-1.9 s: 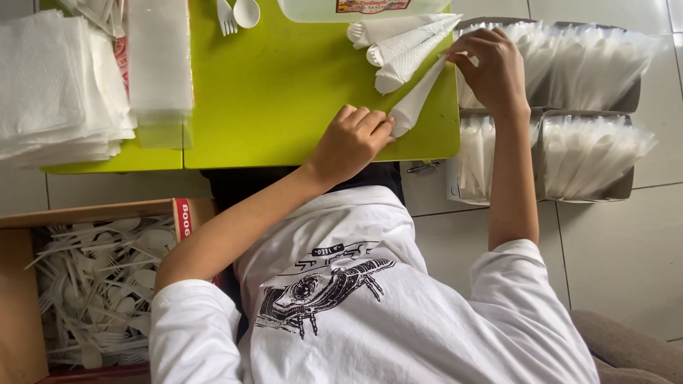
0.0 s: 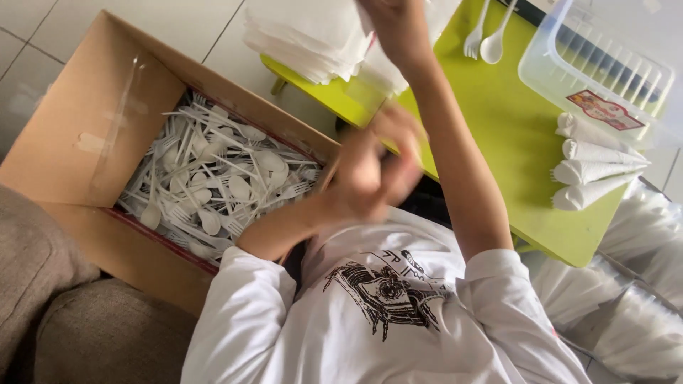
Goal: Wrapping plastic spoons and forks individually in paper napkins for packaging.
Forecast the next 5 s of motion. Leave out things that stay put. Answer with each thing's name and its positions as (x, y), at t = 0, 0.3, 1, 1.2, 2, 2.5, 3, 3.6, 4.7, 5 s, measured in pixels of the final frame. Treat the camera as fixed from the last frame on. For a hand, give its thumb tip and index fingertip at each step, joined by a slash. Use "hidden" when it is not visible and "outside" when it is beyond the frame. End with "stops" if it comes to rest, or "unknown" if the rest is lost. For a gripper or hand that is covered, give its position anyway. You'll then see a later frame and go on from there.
white paper napkin: hidden (404, 66) (446, 125) (447, 119) (457, 105) stops
white plastic spoon and fork: (486, 36) (486, 36) (480, 21) (481, 10) (481, 117) (485, 127) (423, 86) (446, 85) (507, 83) (457, 105)
left hand: (410, 167)/(410, 156) (419, 42)/outside (412, 98)/(442, 63) (431, 124)/(438, 98) (483, 114)/(531, 114) (476, 120)/(506, 107) (432, 93)/(445, 97) (464, 89)/(481, 88) (454, 322)/(477, 338) (443, 249)/(470, 217)
right hand: outside/(376, 15) (464, 44)/(455, 70) (455, 46)/(457, 31) (465, 43)/(455, 25) (514, 132)/(502, 113) (521, 131)/(509, 118) (433, 141)/(447, 120) (442, 132)/(441, 126) (490, 136)/(488, 132) (481, 138)/(481, 132)

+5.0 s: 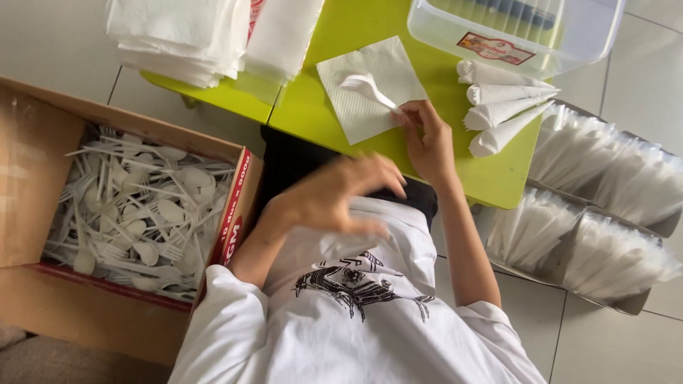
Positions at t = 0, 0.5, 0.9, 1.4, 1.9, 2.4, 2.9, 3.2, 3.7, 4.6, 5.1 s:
white paper napkin: (372, 87) (378, 76) (370, 76) (374, 74) (372, 76) (372, 74) (375, 70) (373, 60) (364, 60) (373, 90) (376, 93)
white plastic spoon and fork: (370, 91) (373, 115) (371, 112) (367, 105) (369, 105) (369, 106) (368, 105) (358, 103) (341, 101) (332, 119) (329, 115)
left hand: (383, 236)/(402, 198) (359, 123)/(364, 106) (354, 116)/(365, 110) (349, 101)/(355, 98) (345, 107)/(356, 106) (344, 110)/(356, 108) (339, 119)/(361, 105) (334, 113)/(356, 84) (331, 123)/(347, 102) (345, 122)/(332, 88) (330, 112)/(323, 108)
right hand: (403, 117)/(401, 112) (393, 115)/(393, 115) (387, 109)/(387, 110) (401, 108)/(396, 105) (423, 106)/(404, 97) (391, 124)/(402, 105) (389, 116)/(400, 99) (376, 92)/(371, 84) (366, 109)/(368, 97) (384, 107)/(379, 102) (390, 117)/(385, 114)

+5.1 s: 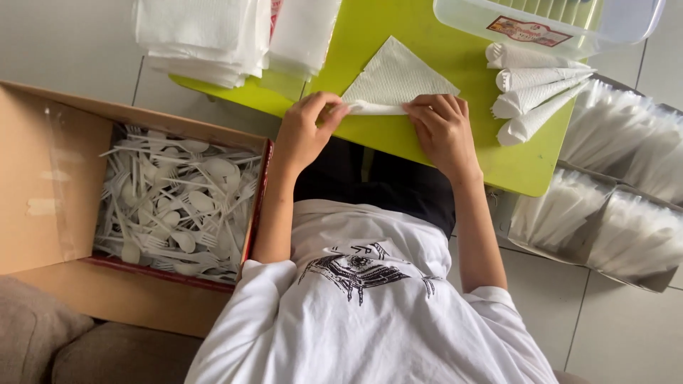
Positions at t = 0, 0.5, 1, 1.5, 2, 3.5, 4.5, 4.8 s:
white paper napkin: (393, 83) (394, 90) (388, 100) (389, 103) (383, 107) (378, 111) (374, 123) (371, 118)
left hand: (349, 109)/(342, 105) (349, 119)/(346, 98) (345, 100)/(338, 87) (342, 120)/(339, 98) (355, 130)/(337, 96) (343, 114)/(343, 103) (327, 106)/(328, 106) (327, 98)/(327, 95)
right hand: (410, 112)/(404, 108) (421, 116)/(410, 110) (422, 117)/(413, 111) (424, 115)/(417, 109) (426, 116)/(420, 112) (421, 116)/(421, 104) (422, 139)/(423, 128) (419, 138)/(420, 126)

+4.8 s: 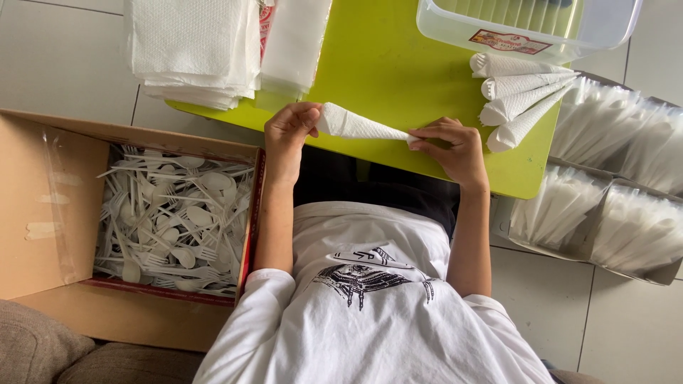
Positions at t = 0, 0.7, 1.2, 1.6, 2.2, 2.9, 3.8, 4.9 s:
white paper napkin: (363, 126) (375, 108) (472, 45) (473, 50) (496, 81) (508, 99) (486, 49) (459, 65)
clear plastic sleeve: hidden hidden (312, 50) (325, 75) (396, 198) (381, 136) (375, 134) (380, 132)
left hand: (319, 109)/(319, 106) (350, 94)/(348, 85) (337, 136)/(295, 85) (315, 148)/(308, 115) (399, 181)/(412, 161) (396, 123)/(393, 100) (393, 122)/(389, 95) (387, 101)/(382, 76)
right hand: (410, 143)/(411, 131) (399, 145)/(404, 136) (412, 108)/(414, 109) (413, 110)/(419, 110) (417, 113)/(424, 110) (424, 110)/(433, 116) (406, 102)/(414, 97) (403, 92)/(408, 82)

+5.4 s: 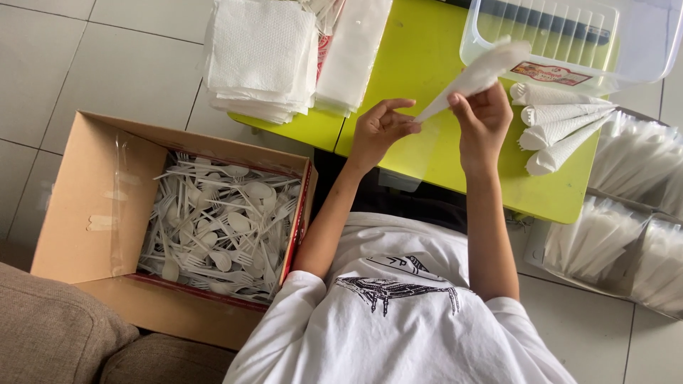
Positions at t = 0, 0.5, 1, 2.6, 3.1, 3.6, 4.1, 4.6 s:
napkin-wrapped cutlery cone: (562, 149) (562, 149) (562, 149) (562, 149) (562, 149) (562, 149) (560, 152) (529, 159)
white paper napkin: (473, 80) (457, 66) (464, 72) (514, 77) (505, 44) hidden hidden hidden
clear plastic sleeve: (409, 157) (411, 158) (412, 153) (532, 80) (528, 49) hidden hidden hidden
left hand: (415, 129)/(412, 100) (419, 133)/(410, 89) (420, 132)/(411, 92) (503, 23)/(505, 16) unknown
right hand: (450, 93)/(463, 85) (480, 45)/(531, 2) (495, 46)/(505, 24) (576, 123)/(580, 120) (589, 53)/(581, 54) (620, 107)/(615, 105) (588, 141)/(593, 135) (561, 172)/(561, 161)

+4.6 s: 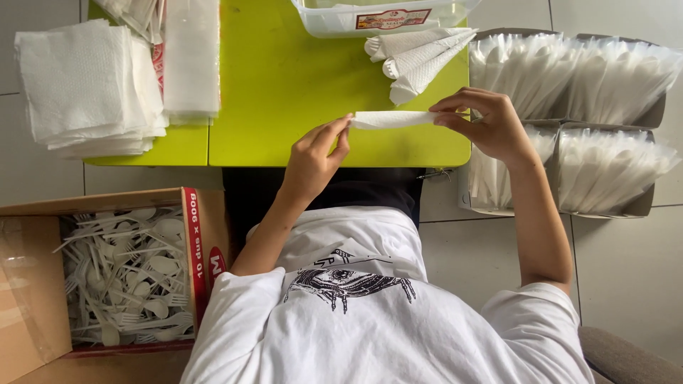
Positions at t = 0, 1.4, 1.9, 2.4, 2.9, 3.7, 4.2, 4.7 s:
napkin-wrapped cutlery cone: (391, 119) (267, 144) (269, 148) (260, 139) (323, 43) (303, 55) (312, 53) (343, 45)
clear plastic sleeve: hidden hidden hidden hidden (200, 66) (224, 139) (283, 217) (288, 163)
left hand: (344, 132)/(352, 116) (242, 162)/(245, 153) (249, 165)/(257, 161) (235, 156)/(244, 162) (209, 127)/(202, 99) (245, 174)/(241, 168) (272, 182)/(267, 152) (289, 114)/(272, 85)
right hand: (437, 120)/(432, 110) (317, 114)/(313, 107) (303, 106)/(296, 101) (308, 96)/(306, 98) (317, 105)/(318, 102) (306, 113)/(312, 108) (313, 110)/(318, 107) (324, 98)/(331, 94)

